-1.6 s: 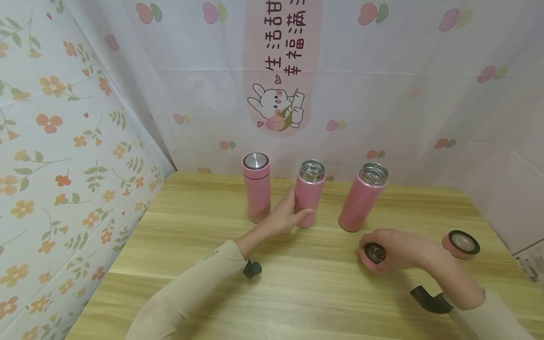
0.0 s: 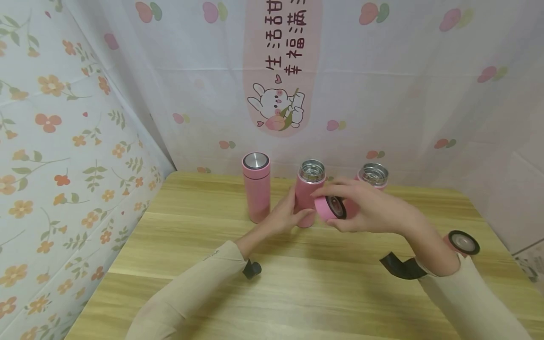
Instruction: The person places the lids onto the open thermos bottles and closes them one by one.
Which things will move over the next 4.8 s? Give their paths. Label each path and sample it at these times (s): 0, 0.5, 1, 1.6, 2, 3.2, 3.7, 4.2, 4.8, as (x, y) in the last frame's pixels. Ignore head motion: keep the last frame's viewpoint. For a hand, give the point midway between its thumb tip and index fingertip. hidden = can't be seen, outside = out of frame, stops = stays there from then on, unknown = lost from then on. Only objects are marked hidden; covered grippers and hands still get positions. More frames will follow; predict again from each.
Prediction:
pink thermos lid with steel top: (331, 208) (325, 179) (320, 161) (315, 149) (315, 150) (316, 159) (315, 161) stops
right hand: (324, 212) (320, 181) (316, 165) (315, 151) (317, 150) (323, 161) (320, 165) stops

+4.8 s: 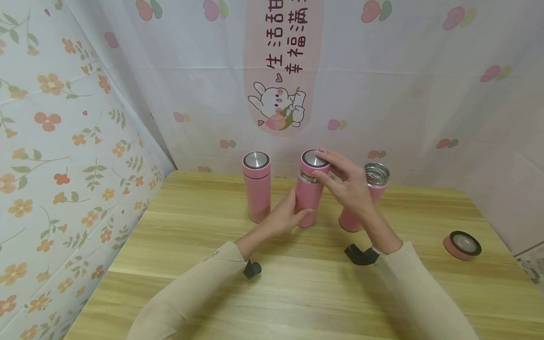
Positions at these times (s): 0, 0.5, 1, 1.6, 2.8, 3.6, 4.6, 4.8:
right hand: (320, 167) (321, 166) (319, 168) (320, 170) (319, 170) (315, 170) (313, 174) (312, 173)

